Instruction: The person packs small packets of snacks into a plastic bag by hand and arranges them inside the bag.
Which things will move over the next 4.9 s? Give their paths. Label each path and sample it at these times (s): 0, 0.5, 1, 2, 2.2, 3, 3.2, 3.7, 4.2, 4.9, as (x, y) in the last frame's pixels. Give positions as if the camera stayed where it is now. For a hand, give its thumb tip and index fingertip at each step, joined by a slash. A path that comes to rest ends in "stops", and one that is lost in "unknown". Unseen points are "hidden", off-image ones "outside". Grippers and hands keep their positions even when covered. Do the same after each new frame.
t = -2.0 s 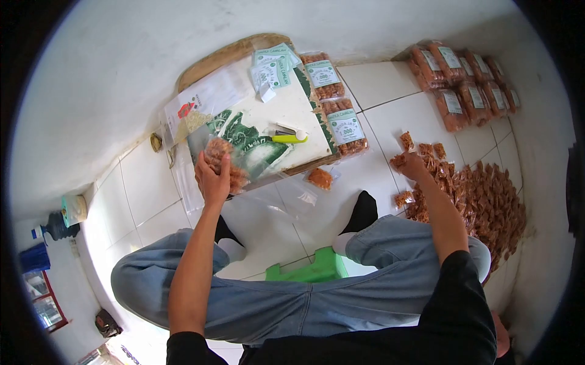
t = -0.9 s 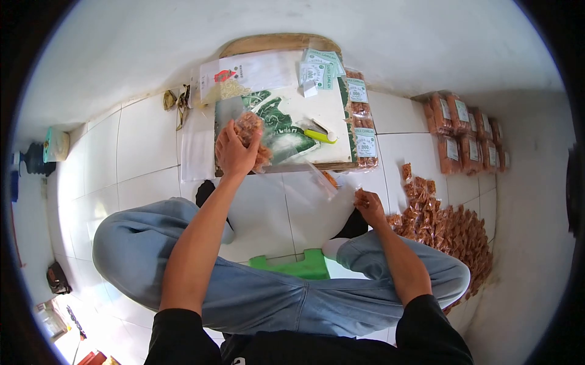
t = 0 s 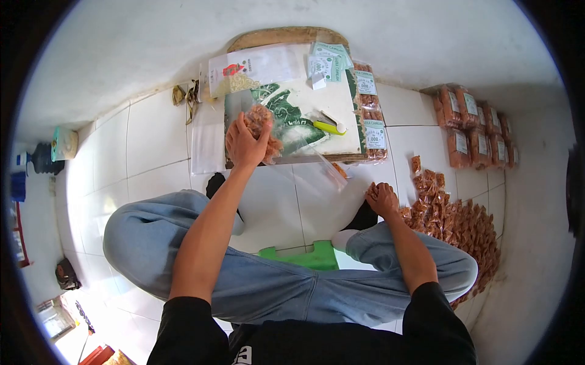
bunch of small snack packets: (373, 193) (371, 195) (372, 195) (342, 197) (347, 207) (350, 192) (353, 194) (328, 181) (294, 162) (288, 142)
right hand: (368, 193)/(377, 188) (367, 200)/(373, 186) (367, 197)/(378, 188) (337, 210)/(342, 193) (343, 219)/(345, 201) (344, 202)/(354, 184) (346, 204)/(357, 190) (325, 186)/(323, 176) (294, 171)/(299, 150) (297, 150)/(299, 131)

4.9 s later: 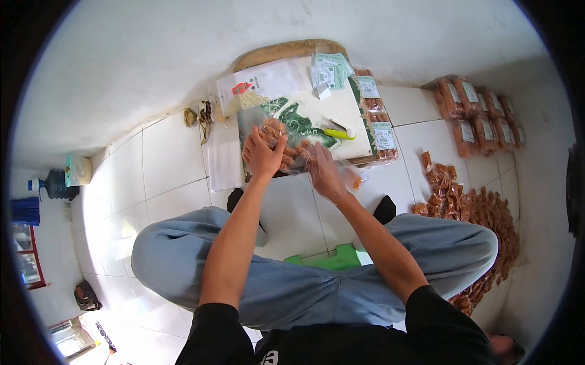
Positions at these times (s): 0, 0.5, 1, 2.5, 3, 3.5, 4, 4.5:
bunch of small snack packets: (303, 151) (303, 148) (302, 145) (288, 144) (280, 156) hidden hidden hidden
right hand: (312, 158)/(312, 139) (315, 158)/(316, 143) (314, 153)/(308, 143) (303, 157)/(301, 146) (288, 154)/(287, 149) (294, 170)/(288, 162) (289, 166)/(282, 151) (294, 159)/(292, 151)

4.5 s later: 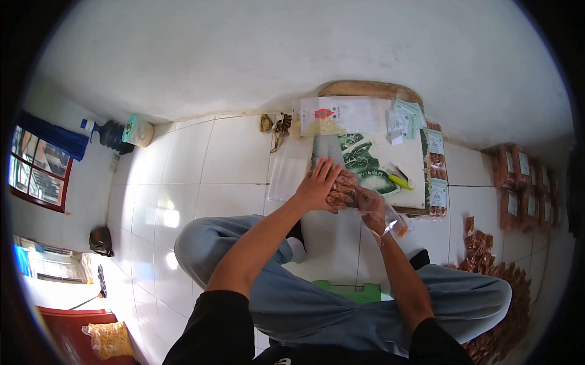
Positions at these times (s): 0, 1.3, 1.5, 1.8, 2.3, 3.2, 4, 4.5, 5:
clear plastic bag of snack packets: (346, 190) (346, 189) (346, 190) (346, 189) (350, 187) (357, 180) (358, 178) stops
bunch of small snack packets: hidden hidden hidden hidden hidden hidden hidden (445, 264) (463, 263)
left hand: (335, 212)/(339, 164) (340, 212)/(343, 164) (340, 212)/(343, 163) (341, 212)/(345, 163) (345, 210)/(346, 162) (344, 201)/(356, 156) (345, 201)/(358, 154) stops
right hand: (356, 193)/(355, 186) (351, 206)/(349, 200) (351, 202)/(351, 198) (358, 200)/(356, 193) (366, 195)/(362, 179) (408, 202)/(399, 203) (462, 211)/(462, 211) (447, 267)/(450, 260) (462, 264)/(471, 255)

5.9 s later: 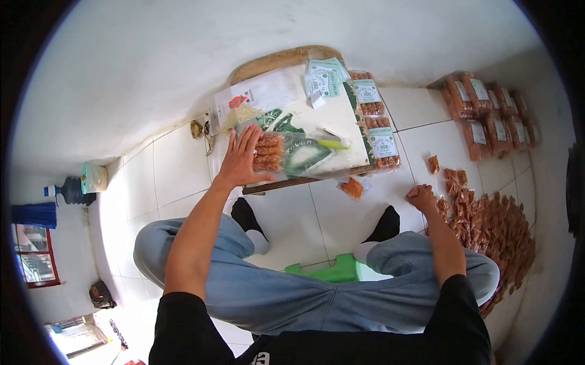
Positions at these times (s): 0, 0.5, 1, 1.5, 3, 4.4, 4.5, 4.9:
bunch of small snack packets: (415, 193) (347, 141) (293, 182) (301, 174) (311, 187) (365, 190) (375, 180) (358, 164)
left hand: (275, 181)/(260, 129) (294, 139)/(307, 126) (251, 171)/(290, 145) (290, 169)/(304, 154) (284, 180)/(310, 169) (338, 180)/(341, 189) (338, 182)/(338, 189) (307, 167)/(296, 168)
right hand: (410, 196)/(416, 189) (342, 169)/(339, 145) (292, 205)/(282, 178) (287, 181)/(327, 140) (311, 196)/(304, 165) (359, 207)/(370, 175) (365, 193)/(381, 165) (352, 177)/(363, 150)

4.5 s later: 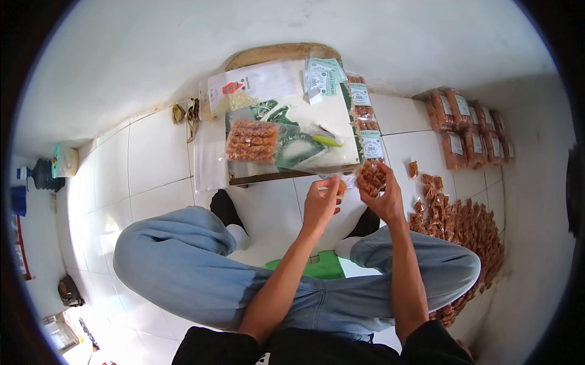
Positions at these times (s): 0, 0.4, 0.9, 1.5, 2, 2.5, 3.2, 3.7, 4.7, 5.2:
clear plastic bag of snack packets: (271, 144) (271, 144) (271, 144) (271, 144) (270, 145) (268, 145) (269, 146) (270, 146) (270, 157) (272, 160)
bunch of small snack packets: (371, 178) (353, 162) (352, 161) (355, 159) (357, 154) (358, 159) (354, 160) (337, 163) (298, 161) (294, 166)
left hand: (338, 177)/(332, 185) (310, 160)/(294, 160) (333, 181)/(319, 188) (331, 178)/(317, 185) (356, 180)/(336, 186) (339, 173)/(333, 179) (339, 184)/(334, 192) (338, 185)/(334, 191) (280, 183)/(283, 136) unknown
right hand: (361, 189)/(378, 164) (347, 173)/(358, 149) (348, 177)/(353, 150) (354, 172)/(357, 145) (353, 165)/(360, 143) (357, 171)/(361, 146) (352, 170)/(361, 146) (340, 164)/(343, 153) (301, 169)/(293, 145) (304, 186)/(291, 151)

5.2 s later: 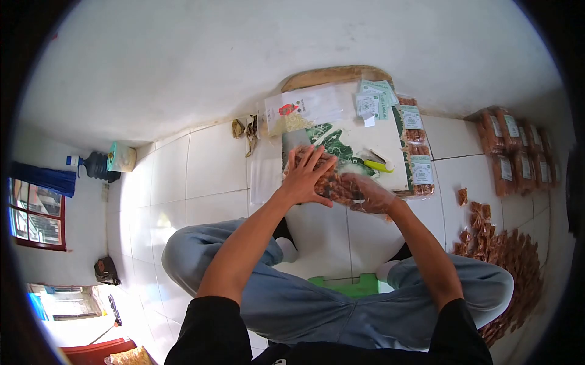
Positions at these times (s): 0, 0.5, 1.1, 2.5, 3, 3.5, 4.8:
right hand: (352, 209)/(341, 175) (352, 209)/(336, 180) (346, 209)/(335, 179) (348, 192)/(341, 180) (353, 196)/(341, 184) (348, 194)/(341, 180) (341, 195)/(337, 175)

